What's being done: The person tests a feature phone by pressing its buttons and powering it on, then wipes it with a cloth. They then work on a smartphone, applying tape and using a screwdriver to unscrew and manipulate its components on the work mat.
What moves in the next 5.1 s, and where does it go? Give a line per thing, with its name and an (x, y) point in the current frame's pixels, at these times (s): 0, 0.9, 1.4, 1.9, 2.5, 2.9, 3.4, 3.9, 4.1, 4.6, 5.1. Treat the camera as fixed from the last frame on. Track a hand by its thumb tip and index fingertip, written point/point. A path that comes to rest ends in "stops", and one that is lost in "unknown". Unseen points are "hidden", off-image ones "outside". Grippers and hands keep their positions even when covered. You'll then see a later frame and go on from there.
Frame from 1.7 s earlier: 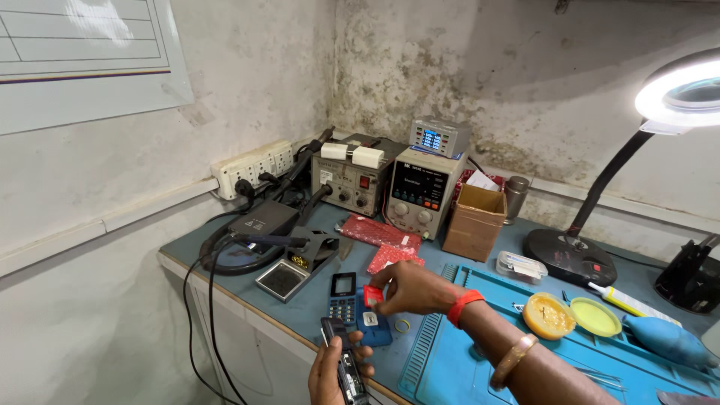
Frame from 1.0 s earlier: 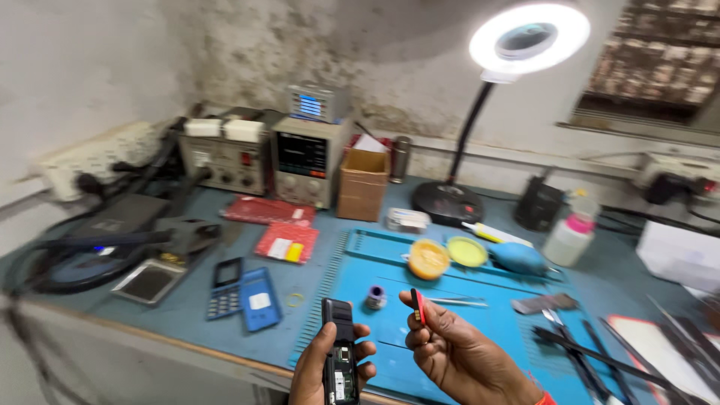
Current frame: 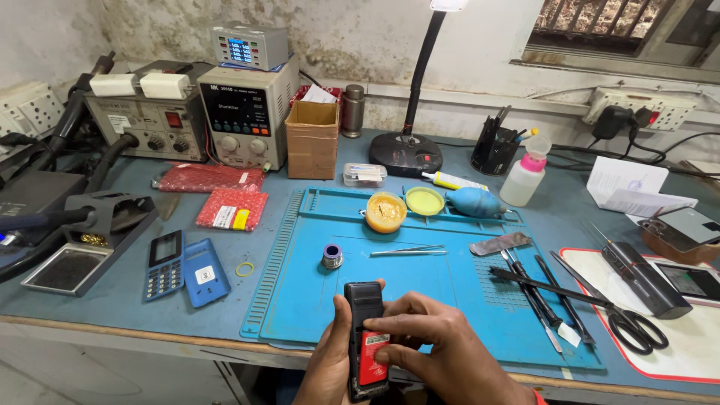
black feature phone without covers: (367, 339) (426, 303) (455, 304) (449, 291) (450, 270) (450, 271) (452, 276) stops
left hand: (332, 299)/(379, 288) (468, 301)/(419, 254) (450, 312)/(446, 275) (443, 314)/(435, 274) (440, 294)/(433, 254) (440, 296)/(434, 252) (441, 302)/(445, 267) (445, 302)/(449, 275) stops
right hand: (378, 357)/(366, 324) (436, 347)/(428, 320) (475, 322)/(456, 300) (477, 305)/(460, 283) (467, 295)/(457, 263) (468, 292)/(454, 264) (465, 292)/(453, 278) (464, 294)/(454, 285) stops

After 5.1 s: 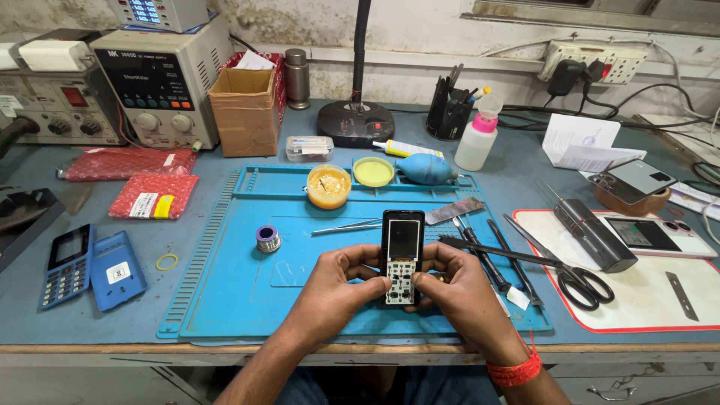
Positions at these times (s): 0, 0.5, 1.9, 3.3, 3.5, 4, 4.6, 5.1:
black feature phone without covers: (402, 258) (402, 258) (398, 257) (385, 244) stops
left hand: (389, 284)/(397, 258) (389, 285)/(396, 257) (388, 264)/(394, 251) (373, 242)/(382, 234) stops
right hand: (412, 275)/(403, 263) (412, 275)/(404, 263) (411, 272)/(400, 255) (418, 251)/(405, 246) stops

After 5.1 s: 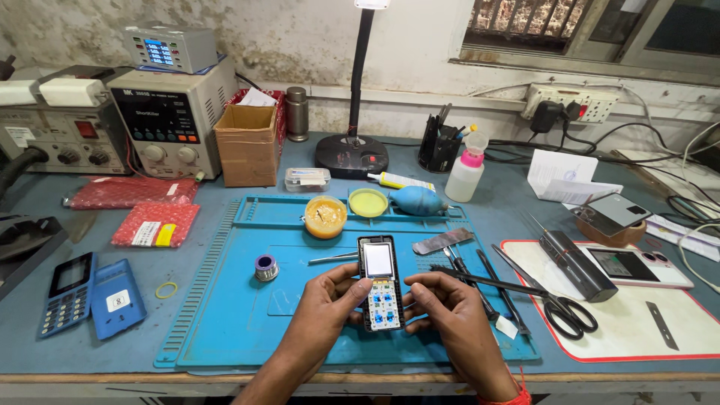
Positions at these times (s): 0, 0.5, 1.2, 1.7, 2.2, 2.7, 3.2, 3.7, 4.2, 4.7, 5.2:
right hand: (416, 288)/(404, 282) (417, 288)/(405, 281) (418, 289)/(407, 284) (420, 291)/(411, 285) (421, 293)/(412, 285) (420, 292)/(411, 285) (418, 294)/(409, 286) (416, 291)/(405, 288) (423, 291)/(415, 283) (556, 285)/(559, 272) (561, 240)/(562, 246)

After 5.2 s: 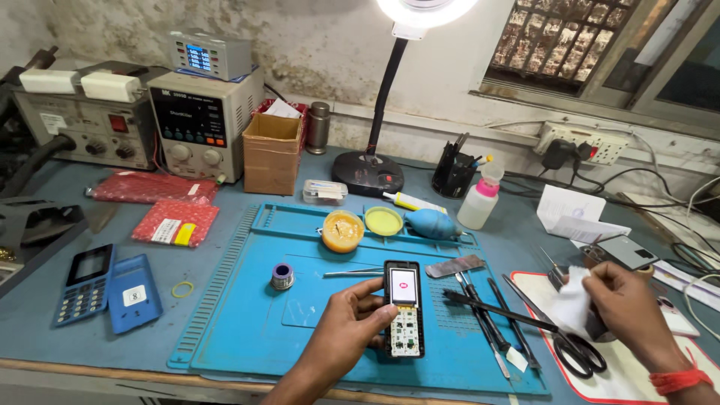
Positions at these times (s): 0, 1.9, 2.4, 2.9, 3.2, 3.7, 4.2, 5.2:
black feature phone without covers: (404, 309) (374, 306) (374, 306) (374, 306) (374, 306) (381, 338) (381, 337) (385, 343)
small white cloth: (571, 301) (393, 303) (389, 307) (385, 311) (375, 305) (386, 296) (382, 298) (408, 308)
left hand: (394, 308)/(394, 281) (28, 138)/(51, 125) outside/(14, 167) (51, 147)/(49, 134) (199, 162)/(197, 157) (384, 373)/(365, 310) (380, 372)/(358, 305) (400, 301)/(394, 299)
right hand: (579, 276)/(578, 281) (405, 317)/(400, 298) unknown

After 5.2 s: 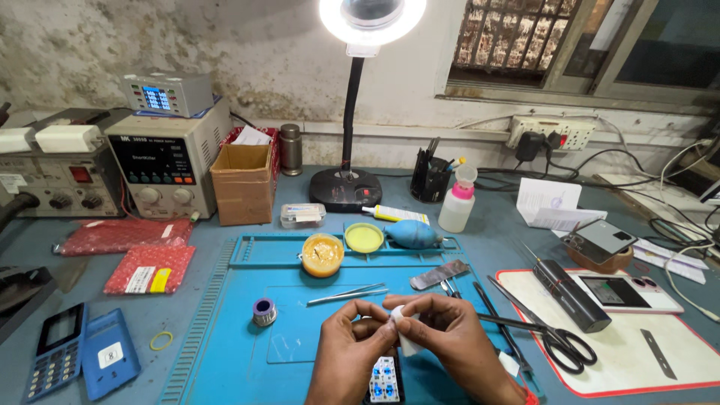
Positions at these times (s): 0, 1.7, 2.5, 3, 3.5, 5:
black feature phone without covers: (385, 369) (364, 321) (354, 343) (357, 347) stops
small white cloth: (403, 330) (425, 232) (357, 315) (348, 309) (350, 330) (362, 330)
left hand: (396, 322)/(389, 319) (356, 331)/(362, 308) (331, 324)/(352, 305) (328, 329)/(350, 306) (334, 329)/(357, 307) (333, 332)/(359, 306)
right hand: (403, 321)/(399, 322) (433, 226)/(426, 222) (361, 328)/(353, 311) (362, 329)/(353, 315) (363, 330)/(355, 316) (372, 343)/(366, 331)

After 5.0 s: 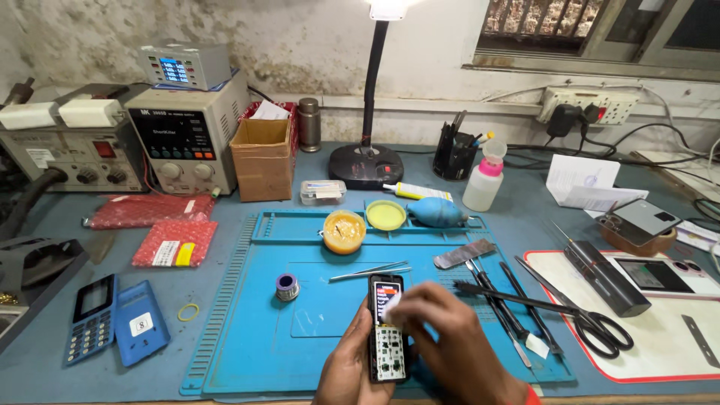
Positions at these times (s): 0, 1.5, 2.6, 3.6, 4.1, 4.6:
black feature phone without covers: (387, 328) (379, 325) (373, 323) (396, 335) (394, 336) (387, 332)
small white cloth: (391, 307) (376, 360) (438, 327) (420, 318) (399, 304) (392, 310)
left hand: (360, 308)/(387, 284) (351, 311)/(377, 288) (342, 307)/(366, 277) (368, 318)/(387, 288) (367, 321)/(381, 288) (362, 316)/(376, 281)
right hand: (402, 320)/(395, 308) (387, 370)/(382, 357) (446, 313)/(449, 311) (427, 312)/(424, 300) (401, 320)/(401, 300) (401, 325)/(392, 304)

